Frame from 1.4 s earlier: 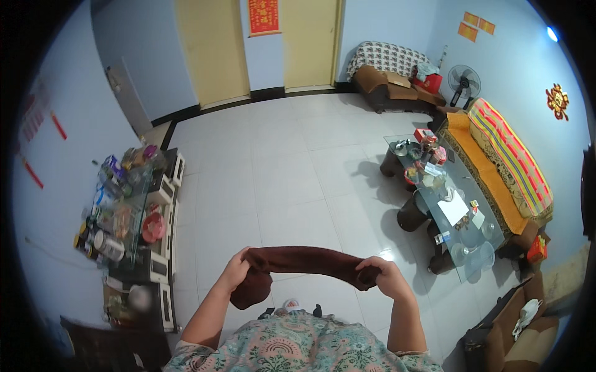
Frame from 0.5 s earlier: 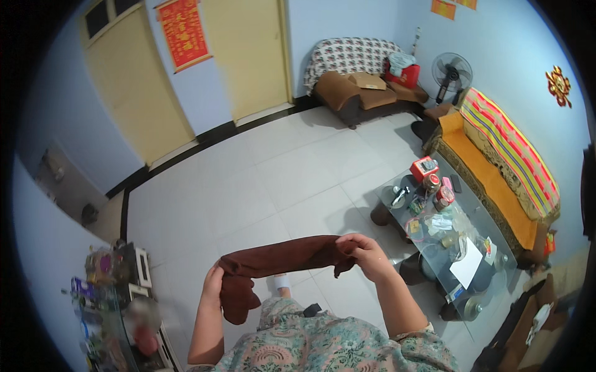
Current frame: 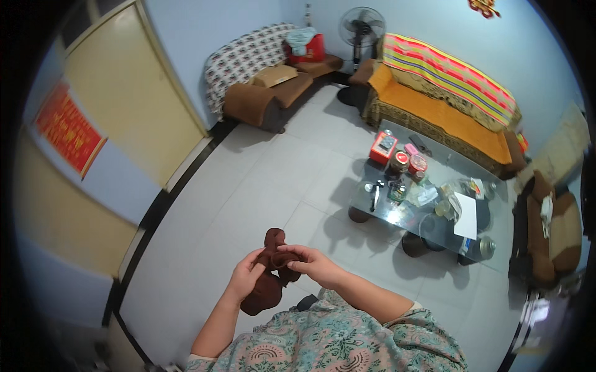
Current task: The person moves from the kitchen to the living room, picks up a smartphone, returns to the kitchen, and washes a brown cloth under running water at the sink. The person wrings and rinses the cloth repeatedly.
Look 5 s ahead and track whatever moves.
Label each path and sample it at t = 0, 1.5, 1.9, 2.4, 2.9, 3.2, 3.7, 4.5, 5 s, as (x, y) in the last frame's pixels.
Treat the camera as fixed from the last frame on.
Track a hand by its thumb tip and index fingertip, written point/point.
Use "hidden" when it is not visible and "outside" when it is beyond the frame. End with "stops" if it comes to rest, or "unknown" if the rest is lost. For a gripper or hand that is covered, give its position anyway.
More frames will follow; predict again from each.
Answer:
brown cloth: (279, 253) (344, 76) (387, 74) (419, 93) (421, 96) (420, 95) (425, 84) (371, 74) (346, 86)
brown cloth: (262, 294) (330, 78) (374, 73) (408, 86) (413, 87) (412, 87) (416, 76) (365, 69) (347, 79)
smartphone: (420, 144) (420, 144) (420, 144) (420, 144) (418, 154) (416, 153) (409, 129) (301, 86) hidden
left hand: (264, 262)/(267, 250) (339, 76)/(342, 72) (381, 73)/(385, 71) (413, 90)/(421, 93) (414, 90)/(422, 95) (414, 89)/(421, 94) (420, 80)/(428, 83) (371, 71)/(380, 76) (350, 84)/(356, 89)
right hand: (292, 262)/(279, 247) (361, 87)/(358, 88) (397, 96)/(396, 97) (407, 115)/(407, 116) (415, 151)/(407, 157) (413, 152)/(408, 159) (405, 132)/(405, 135) (292, 92)/(303, 102) (265, 95)/(273, 104)

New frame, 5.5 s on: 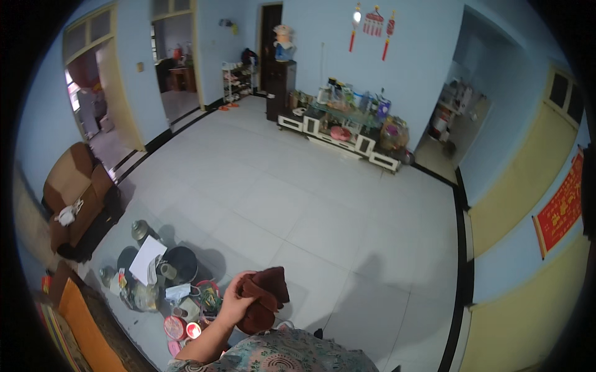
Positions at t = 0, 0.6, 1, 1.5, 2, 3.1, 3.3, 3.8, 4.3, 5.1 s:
brown cloth: (267, 286) (284, 207) (310, 161) (293, 133) (291, 102) (240, 76) (238, 73) (220, 71) (196, 72) (182, 69)
brown cloth: (256, 319) (274, 228) (306, 175) (292, 143) (287, 110) (238, 80) (226, 76) (211, 74) (188, 73) (179, 73)
smartphone: hidden (419, 296) (416, 237) (386, 196) (320, 111) (250, 84) (241, 84) (219, 81) (202, 79) hidden
left hand: (259, 295)/(255, 274) (272, 208)/(269, 196) (303, 159)/(297, 153) (290, 135)/(285, 130) (290, 103)/(290, 102) (240, 78)/(239, 73) (237, 76)/(240, 71) (219, 74)/(220, 72) (196, 73)/(196, 71) (180, 72)/(182, 69)
right hand: (413, 349)/(398, 352) (423, 292)/(416, 303) (418, 236)/(413, 247) (387, 195)/(384, 205) (320, 113)/(317, 117) (254, 85)/(248, 84) (244, 85)/(240, 84) (223, 79)/(219, 78) (205, 79)/(201, 79) (184, 75)/(182, 74)

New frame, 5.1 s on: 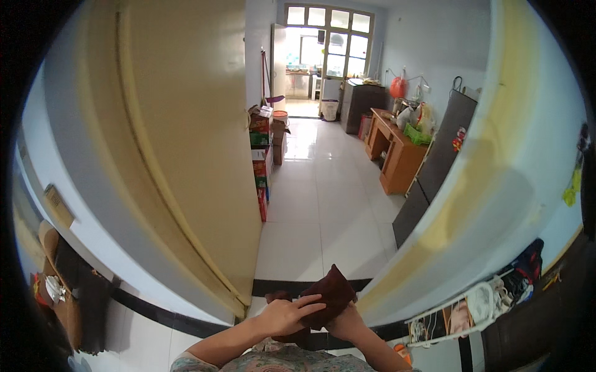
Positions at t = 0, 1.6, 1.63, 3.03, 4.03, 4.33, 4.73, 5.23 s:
brown cloth: (330, 295) (341, 114) (341, 113) (321, 86) (304, 77) (303, 76) (301, 73) (298, 70)
brown cloth: (287, 330) (328, 120) (328, 119) (318, 89) (305, 79) (302, 78) (301, 74) (298, 71)
smartphone: hidden hidden hidden (336, 97) (318, 83) (316, 82) (310, 77) (304, 74)
left hand: (300, 321)/(323, 303) (333, 119)/(339, 114) (333, 118)/(339, 113) (320, 87)/(320, 86) (304, 77)/(303, 77) (302, 76)/(301, 76) (300, 73)/(300, 72) (297, 70)/(297, 69)
right hand: (324, 316)/(319, 300) (339, 123)/(339, 120) (339, 121)/(339, 119) (338, 100)/(338, 99) (320, 86)/(319, 86) (317, 85)/(317, 84) (312, 80)/(311, 79) (304, 76)/(304, 77)

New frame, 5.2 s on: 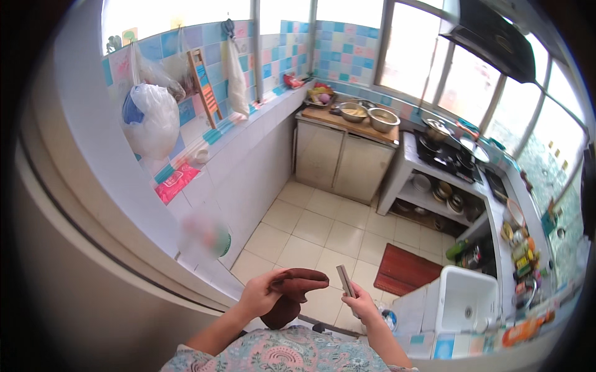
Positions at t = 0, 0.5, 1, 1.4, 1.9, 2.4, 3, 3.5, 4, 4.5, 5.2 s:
brown cloth: (301, 281) (295, 189) (271, 161) (252, 152) (255, 147) (253, 146) (265, 127) (277, 124) (274, 127) (301, 123) (374, 135)
brown cloth: (280, 312) (285, 212) (270, 177) (253, 165) (259, 158) (265, 159) (258, 153) (255, 160) (267, 151) (296, 137) (350, 136)
smartphone: (347, 286) (329, 205) (291, 153) (259, 122) (249, 122) stops
left hand: (282, 289)/(288, 272) (285, 196)/(286, 184) (265, 169)/(261, 159) (249, 159)/(243, 151) (249, 157)/(244, 147) (248, 152)/(242, 149) (243, 137)/(245, 138) (246, 146)/(248, 146) (271, 136)/(270, 134) (299, 123)/(300, 122) (352, 124)/(355, 123)
right hand: (340, 298)/(343, 281) (327, 213)/(328, 206) (290, 153)/(287, 157) (263, 118)/(260, 122) (249, 118)/(246, 122) (254, 118)/(251, 127) (269, 120)/(265, 123) (280, 109)/(275, 113) (281, 112)/(272, 117) (304, 127)/(310, 119) (398, 134)/(391, 133)

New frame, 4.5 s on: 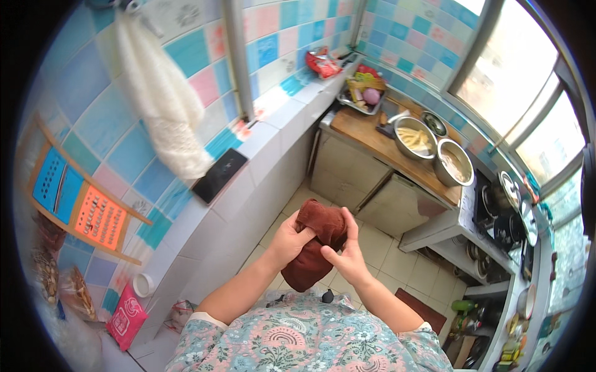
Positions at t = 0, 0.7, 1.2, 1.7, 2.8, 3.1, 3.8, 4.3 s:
brown cloth: (323, 224) (445, 243) (467, 245) (473, 303) outside outside outside outside
brown cloth: (305, 268) (409, 247) (418, 223) (465, 273) (498, 364) (502, 371) outside outside
left hand: (319, 226)/(322, 212) (421, 214)/(425, 211) (439, 198)/(443, 199) (485, 270)/(485, 273) outside outside outside outside
right hand: (327, 244)/(345, 208) (476, 240)/(468, 234) (496, 269)/(492, 261) (483, 313)/(481, 303) outside outside outside outside

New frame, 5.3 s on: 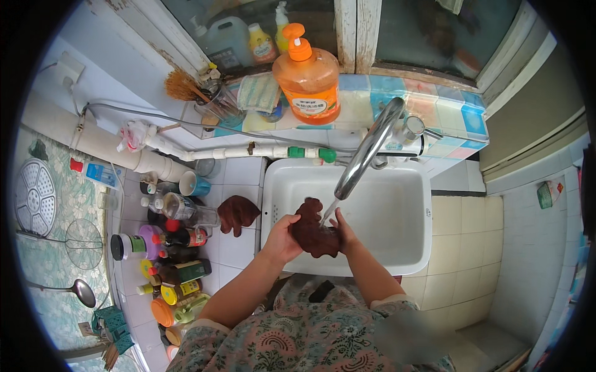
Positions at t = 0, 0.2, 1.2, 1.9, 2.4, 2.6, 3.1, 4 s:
brown cloth: (316, 230) (312, 228) (335, 229) (301, 202) (300, 216) (304, 217) (310, 212) (301, 221)
curved chrome faucet spout: (372, 144) (372, 144) (372, 144) (349, 109) (361, 120) stops
left hand: (297, 215)/(313, 209) (289, 212)/(302, 204) (309, 218)/(322, 214) (277, 191)/(293, 184) (283, 201)/(291, 194) (273, 200)/(284, 195) (302, 196)/(313, 201) (294, 202)/(308, 205)
right hand: (339, 209)/(324, 221) (331, 221)/(318, 223) (347, 220)/(355, 199) (315, 138)/(318, 132) (323, 200)/(315, 208) (322, 198)/(307, 203) (289, 226)/(305, 230) (293, 237)/(307, 237)

